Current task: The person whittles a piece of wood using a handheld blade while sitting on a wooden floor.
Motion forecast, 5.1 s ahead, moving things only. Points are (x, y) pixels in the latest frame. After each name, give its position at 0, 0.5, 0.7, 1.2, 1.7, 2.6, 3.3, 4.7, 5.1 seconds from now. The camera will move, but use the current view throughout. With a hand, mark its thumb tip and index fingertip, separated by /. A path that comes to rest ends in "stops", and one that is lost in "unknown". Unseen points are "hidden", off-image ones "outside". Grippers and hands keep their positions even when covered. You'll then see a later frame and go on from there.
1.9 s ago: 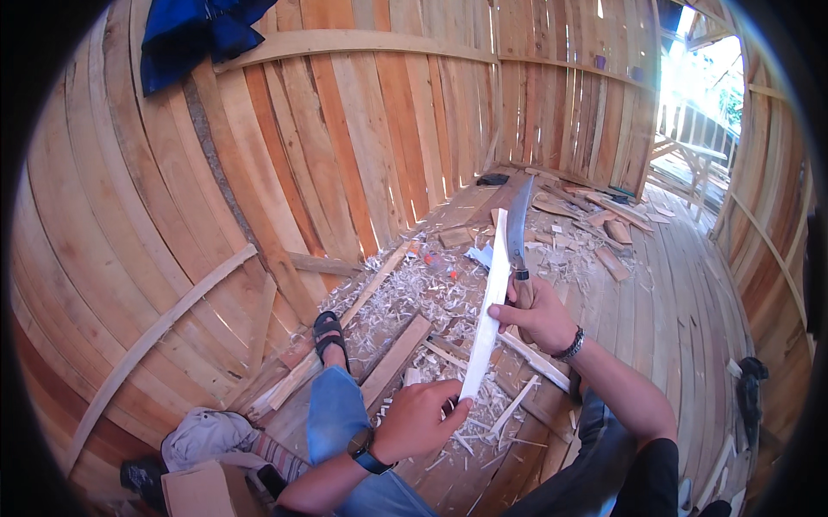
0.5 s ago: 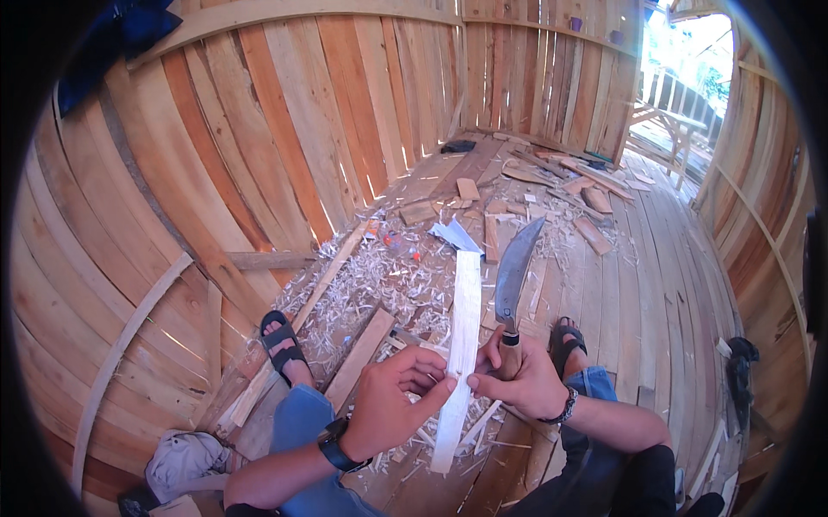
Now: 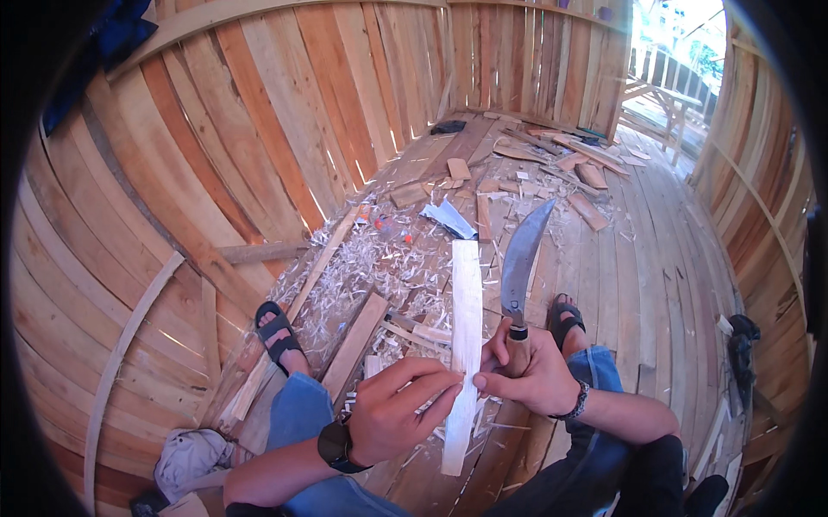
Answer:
curved knife with wooden handle: (514, 287) (510, 292) (506, 298) (503, 297) (507, 294) (512, 294) (510, 296) (498, 307) (517, 295)
left hand: (452, 389)/(455, 378) (448, 391)/(450, 383) (448, 392)/(453, 383) (425, 364)/(424, 358) (448, 382)/(448, 374) (460, 402)/(457, 395) (460, 401)/(455, 394) stops

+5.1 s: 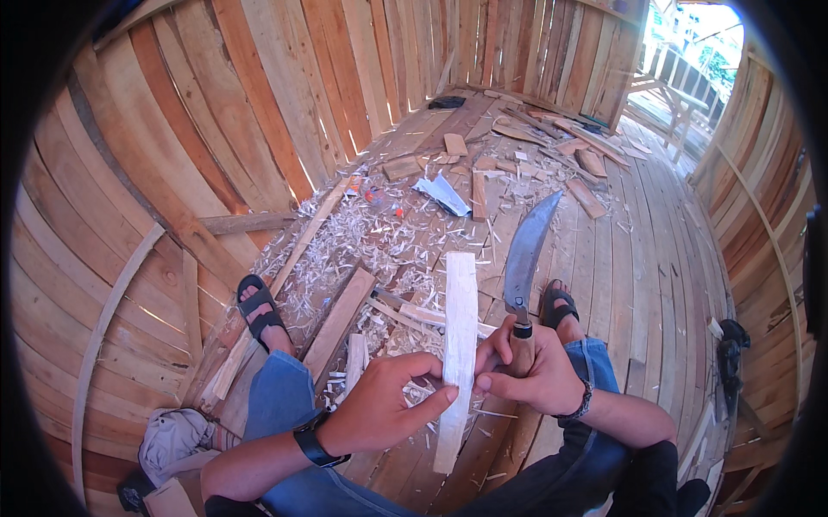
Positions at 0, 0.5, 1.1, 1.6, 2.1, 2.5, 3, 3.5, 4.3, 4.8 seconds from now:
left hand: (452, 392)/(440, 386) (454, 394)/(442, 387) (453, 394)/(441, 387) (451, 394)/(447, 386) (449, 391)/(443, 386) (447, 388)/(442, 384) (449, 380)/(455, 374) (463, 394)/(468, 385) (455, 391)/(447, 387) (451, 388)/(449, 377)
right hand: (482, 385)/(505, 361) (478, 388)/(502, 364) (475, 391)/(499, 367) (476, 388)/(499, 367) (475, 386)/(496, 368) (474, 384)/(494, 366) (480, 372)/(499, 356) (480, 368)/(502, 355) (481, 371)/(500, 358) (474, 380)/(497, 361)

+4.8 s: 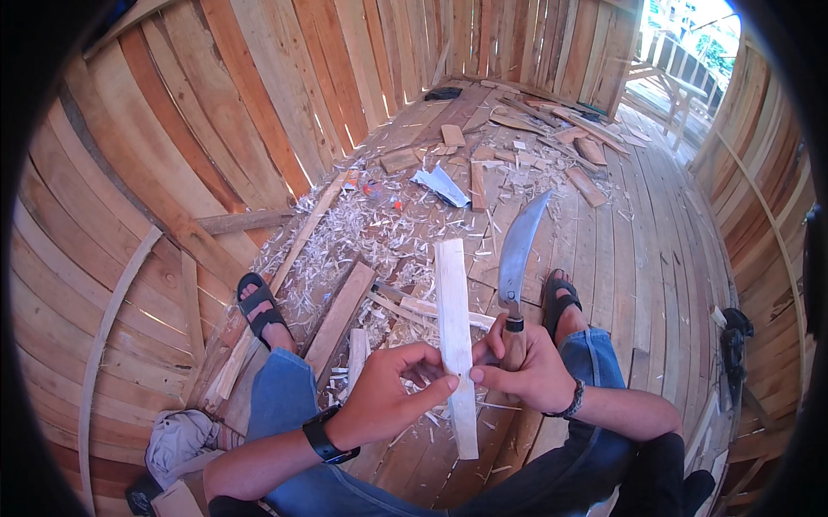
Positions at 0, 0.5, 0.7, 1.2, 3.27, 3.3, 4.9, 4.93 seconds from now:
pale carved wooden strip: (455, 352) (452, 352) (451, 352) (453, 354) (446, 378) (446, 377) (438, 369) (437, 369)
curved knife with wooden handle: (510, 278) (510, 281) (509, 281) (507, 282) (490, 299) (490, 298) (473, 297) (473, 297)
left hand: (451, 383)/(449, 372) (451, 381)/(445, 369) (450, 380)/(447, 367) (449, 379)/(446, 369) (406, 333)/(407, 330) (404, 332)/(405, 328) (391, 325)/(396, 324) (391, 325)/(396, 325)
right hand: (476, 375)/(499, 355) (474, 375)/(499, 355) (474, 376)/(497, 355) (473, 377)/(495, 354) (470, 392)/(490, 370) (470, 393)/(490, 371) (462, 384)/(477, 367) (462, 384)/(477, 366)

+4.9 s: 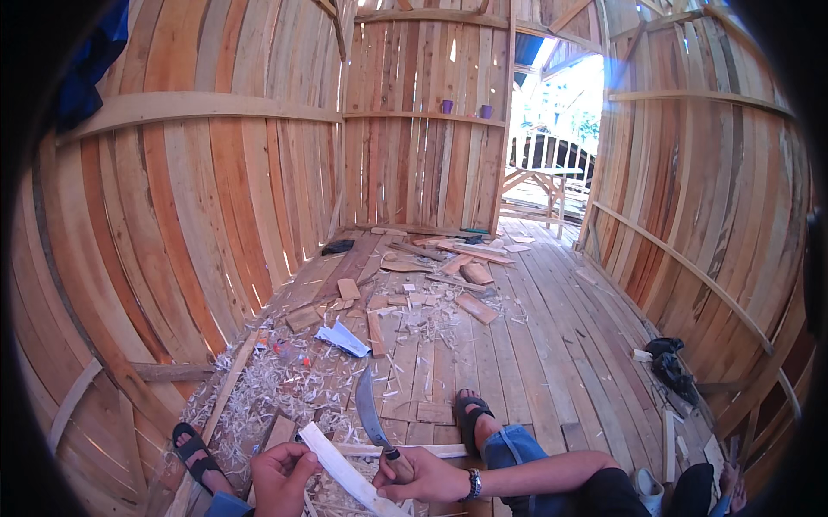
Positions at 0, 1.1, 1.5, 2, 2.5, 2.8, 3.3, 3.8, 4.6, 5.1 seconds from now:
curved knife with wooden handle: (373, 428) (380, 417) (380, 416) (380, 416) (381, 416) (383, 414) (381, 414) (383, 413) (380, 414) (374, 421)
left hand: (313, 456)/(316, 456) (306, 451)/(306, 450) (306, 452)/(308, 449) (297, 447)/(299, 445) (303, 451)/(305, 449) (306, 452)/(311, 450) (304, 453)/(309, 447) (304, 453)/(309, 447) (304, 450)/(305, 447) (306, 452)/(311, 453)
right hand: (383, 493)/(392, 479) (382, 479)/(396, 467) (383, 476)/(396, 467) (383, 479)/(395, 467) (384, 477)/(396, 467) (383, 477)/(397, 466) (383, 477)/(397, 466) (382, 474)/(397, 465) (383, 478)/(395, 466) (383, 489)/(396, 475)

